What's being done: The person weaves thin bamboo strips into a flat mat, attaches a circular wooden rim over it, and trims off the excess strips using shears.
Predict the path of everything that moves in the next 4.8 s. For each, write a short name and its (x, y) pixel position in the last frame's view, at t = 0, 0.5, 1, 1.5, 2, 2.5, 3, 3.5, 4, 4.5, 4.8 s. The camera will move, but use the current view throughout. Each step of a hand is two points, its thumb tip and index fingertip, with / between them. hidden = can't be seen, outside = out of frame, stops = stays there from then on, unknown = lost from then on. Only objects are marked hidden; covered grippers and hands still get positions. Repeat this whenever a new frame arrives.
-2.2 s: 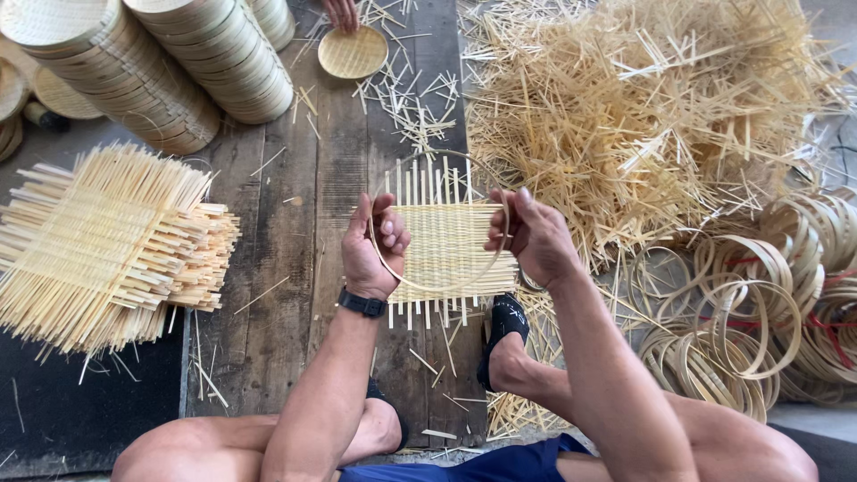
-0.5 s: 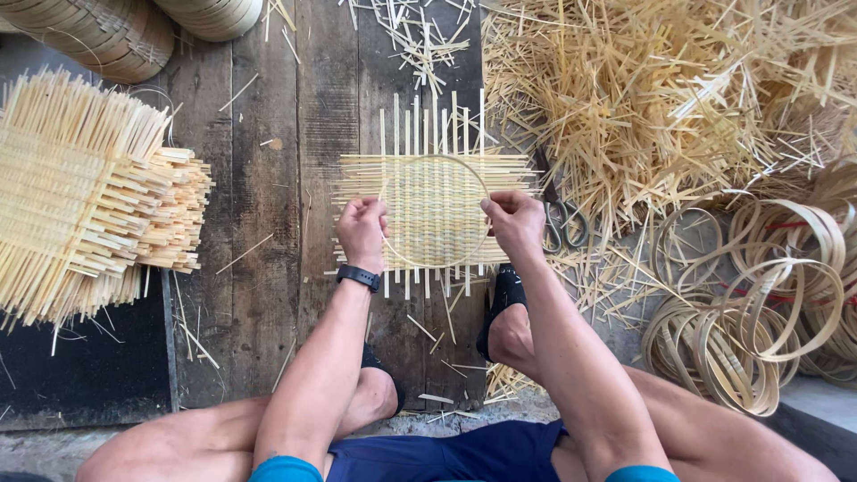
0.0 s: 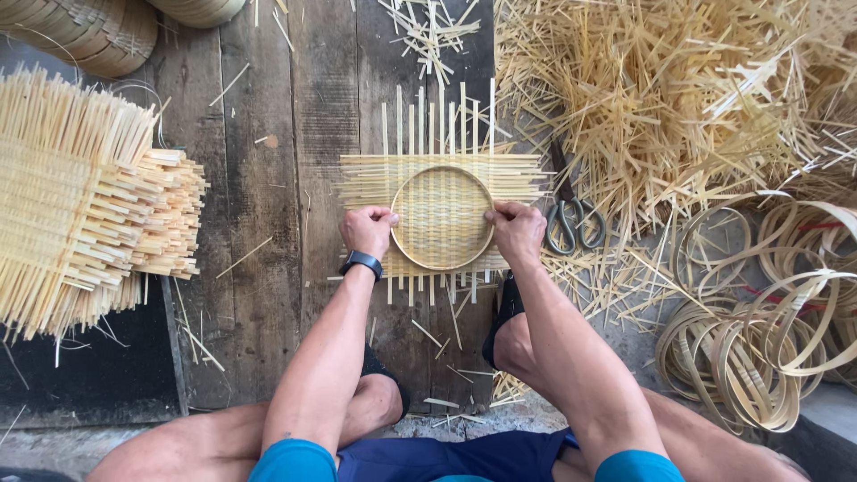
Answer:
woven bamboo mat: (439, 214) (439, 214) (439, 214) (439, 214) (450, 197) (441, 213) (440, 217) (446, 200) (440, 217) (428, 221) (428, 220)
round wooden mold with knob: hidden hidden hidden hidden hidden hidden hidden (454, 203) (449, 216) (433, 225) (435, 223)
large metal shears: (569, 208) (569, 208) (569, 208) (569, 208) (569, 208) (569, 208) (569, 208) (569, 208) (556, 234) (586, 225) (496, 250)
left hand: (394, 217)/(387, 213) (390, 217)/(385, 212) (390, 221)/(383, 218) (387, 222)/(381, 218) (444, 169)/(443, 165) (439, 162)/(438, 165) (444, 176)/(433, 160) (445, 252)/(460, 248) (478, 231)/(443, 181) (453, 260)/(441, 192) (460, 248)/(429, 199)
right hand: (489, 213)/(497, 204) (487, 216)/(493, 207) (486, 216)/(491, 211) (480, 213)/(486, 209) (420, 255)/(416, 222) (449, 164)/(448, 165) (539, 152)/(538, 162) (574, 252)/(579, 245) (547, 264)/(554, 254) (546, 248)/(548, 252) (487, 278)/(498, 294)

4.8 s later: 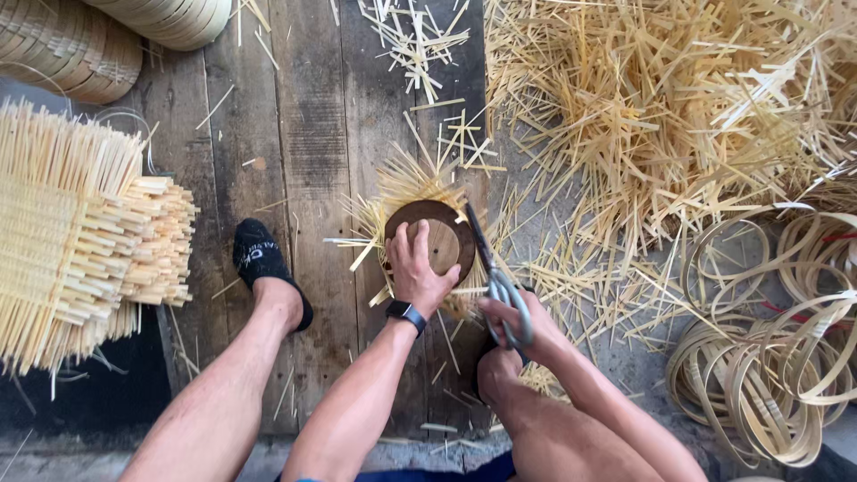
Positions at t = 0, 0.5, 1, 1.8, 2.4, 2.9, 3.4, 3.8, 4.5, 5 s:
bamboo rim hoop: (428, 245) (452, 243) (458, 244) (458, 253) (463, 247) (450, 246) (436, 250) (443, 251) stops
woven bamboo mat: (423, 240) (452, 240) (458, 242) (458, 252) (461, 246) (448, 245) (434, 248) (438, 247) (445, 253) (445, 252)
round wooden mold with knob: (430, 244) (451, 243) (457, 245) (456, 254) (460, 248) (444, 250) (433, 249) (441, 251) stops
large metal shears: (493, 274) (516, 267) (524, 256) (529, 259) (534, 249) (518, 237) (516, 237) (515, 239) stops
left hand: (458, 268)/(422, 219) (478, 273)/(466, 227) (480, 274)/(472, 228) (462, 291)/(484, 254) (492, 263)/(472, 221) (461, 286)/(474, 246) (465, 268)/(434, 223) (458, 285)/(450, 234) (465, 284)/(447, 229) (472, 273)/(435, 224)
right hand: (484, 303)/(496, 318) (515, 287)/(547, 276) (528, 270)/(560, 252) (546, 246)/(559, 230) (552, 248)/(558, 220) (533, 252)/(552, 224) (532, 258)/(553, 236) (543, 269)/(553, 237) (559, 253)/(554, 231) (538, 258)/(546, 246)

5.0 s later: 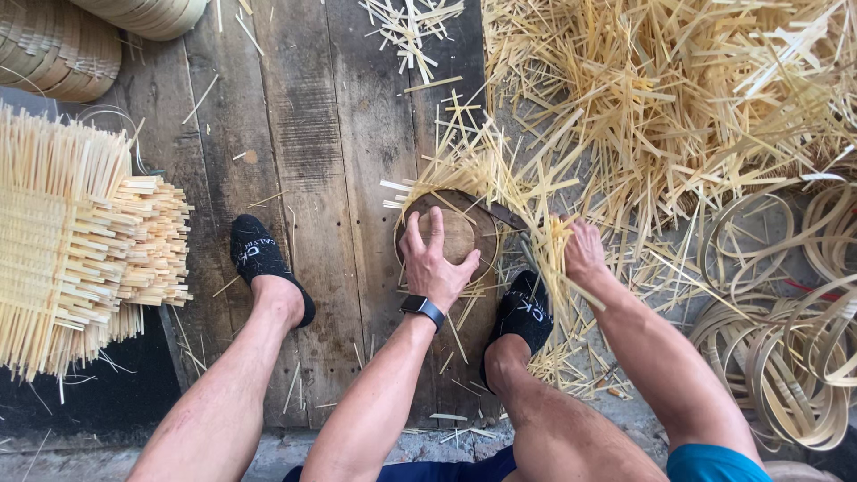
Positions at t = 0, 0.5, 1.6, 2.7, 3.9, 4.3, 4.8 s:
bamboo rim hoop: (446, 237) (447, 237) (448, 240) (461, 252) (451, 231) (461, 238) (424, 267)
woven bamboo mat: (446, 234) hidden hidden hidden hidden hidden (424, 267)
round wooden mold with knob: (447, 236) (448, 237) (448, 241) (461, 254) (453, 226) (474, 240) (522, 240)
large metal shears: (520, 222) (528, 217) (617, 159) (567, 232) stops
left hand: (476, 256)/(435, 205) (477, 263)/(438, 204) (478, 267)/(452, 207) (462, 191)/(455, 194) (419, 259)/(423, 258) (442, 238)/(439, 214) (379, 267)/(378, 263)
right hand: (547, 237)/(556, 224) (576, 218)/(560, 198) (591, 171)/(590, 187) (503, 241)/(504, 242) (488, 252)/(485, 268) (463, 253)/(502, 220) (541, 244)/(526, 217)

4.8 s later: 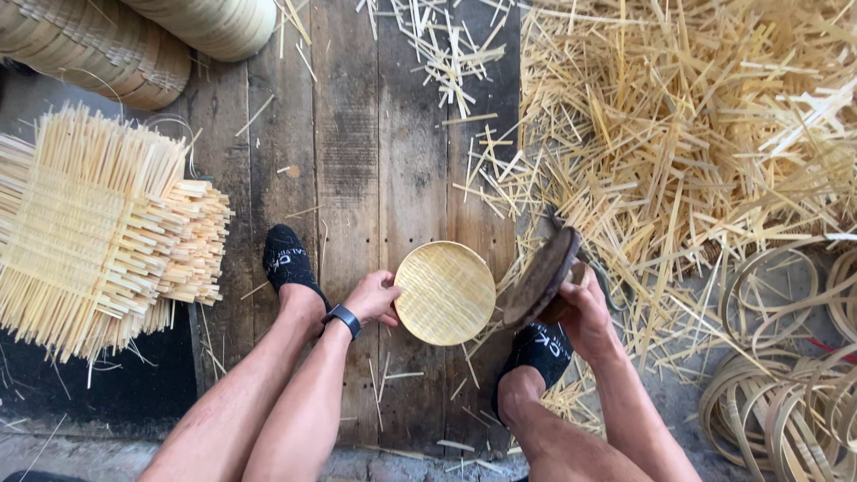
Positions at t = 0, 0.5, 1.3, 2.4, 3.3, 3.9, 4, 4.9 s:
bamboo rim hoop: (445, 293) outside stops
woven bamboo mat: (445, 293) outside stops
round wooden mold with knob: (545, 277) (518, 276) (459, 253) (459, 253) hidden hidden hidden hidden
woven bamboo mat: (67, 230) (67, 230) outside (68, 262) (439, 244) (460, 245) stops
stack of woven bamboo mats: (96, 237) (96, 237) (15, 258) (67, 256) (117, 236) stops
left hand: (399, 289)/(398, 284) (473, 243)/(475, 259) (145, 271)/(65, 251) (186, 273)/(196, 253) (448, 314)/(458, 304) (441, 276)/(417, 240) (441, 276)/(416, 239) (442, 273)/(426, 235)
right hand: (564, 283)/(550, 256) (556, 273)/(530, 269) (506, 297)/(501, 295) (494, 303)/(493, 300) (572, 276)/(534, 269) (538, 279)/(584, 262) (534, 280)/(580, 258) (481, 286)/(505, 252)

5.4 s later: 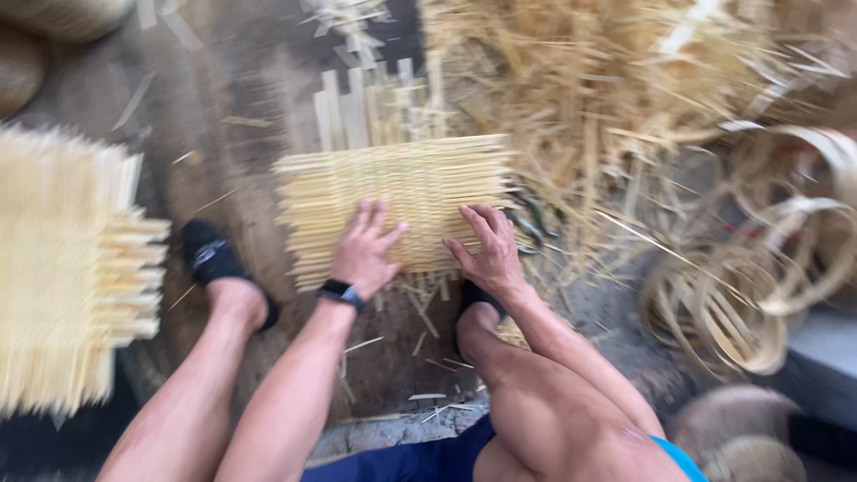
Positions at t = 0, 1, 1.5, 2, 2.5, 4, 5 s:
woven bamboo mat: (395, 208) (413, 207) stops
bamboo rim hoop: hidden (827, 261) (816, 258) outside (831, 284) (509, 364) (447, 243)
left hand: (402, 268)/(406, 226) (395, 238)/(383, 199) (398, 240)/(387, 205) (397, 242)/(385, 208) (409, 244)/(394, 210) (439, 200)/(455, 278) (351, 177)/(379, 197)
right hand: (446, 241)/(460, 206) (786, 283)/(806, 282) (745, 270)/(786, 267) (780, 282)/(822, 281) (803, 290)/(808, 286) (464, 294)/(469, 276) (529, 161)/(506, 189)

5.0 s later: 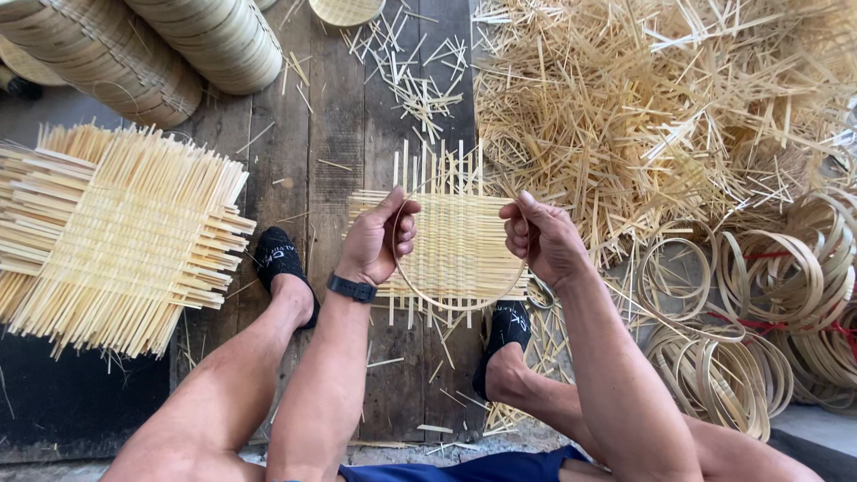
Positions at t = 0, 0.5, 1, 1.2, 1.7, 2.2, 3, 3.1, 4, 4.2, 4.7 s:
woven bamboo mat: (442, 244) (442, 244) (442, 244) (442, 244) (442, 244) (442, 244) (442, 244) (442, 244) (442, 244) (442, 244) (419, 223)
bamboo rim hoop: (459, 252) (455, 269) (456, 287) (452, 261) (430, 242) (419, 252) (416, 249) (416, 249) (413, 253) (413, 257) (422, 245)
left hand: (394, 193)/(410, 212) (391, 209)/(403, 227) (416, 223)/(409, 242) (400, 212)/(399, 234) (377, 211)/(385, 216) (375, 250)/(371, 243) (371, 256)/(368, 247) (370, 255)/(366, 246) (369, 254)/(363, 251) (371, 259)/(364, 256) (408, 213)/(413, 203)
right hand: (524, 192)/(506, 214) (521, 197)/(506, 226) (492, 218)/(499, 250) (505, 209)/(514, 242) (478, 232)/(478, 228) (463, 244)/(467, 240) (459, 236)/(462, 233) (459, 234)/(462, 232) (456, 243)/(461, 237) (454, 247)/(458, 244) (398, 286)/(391, 244)

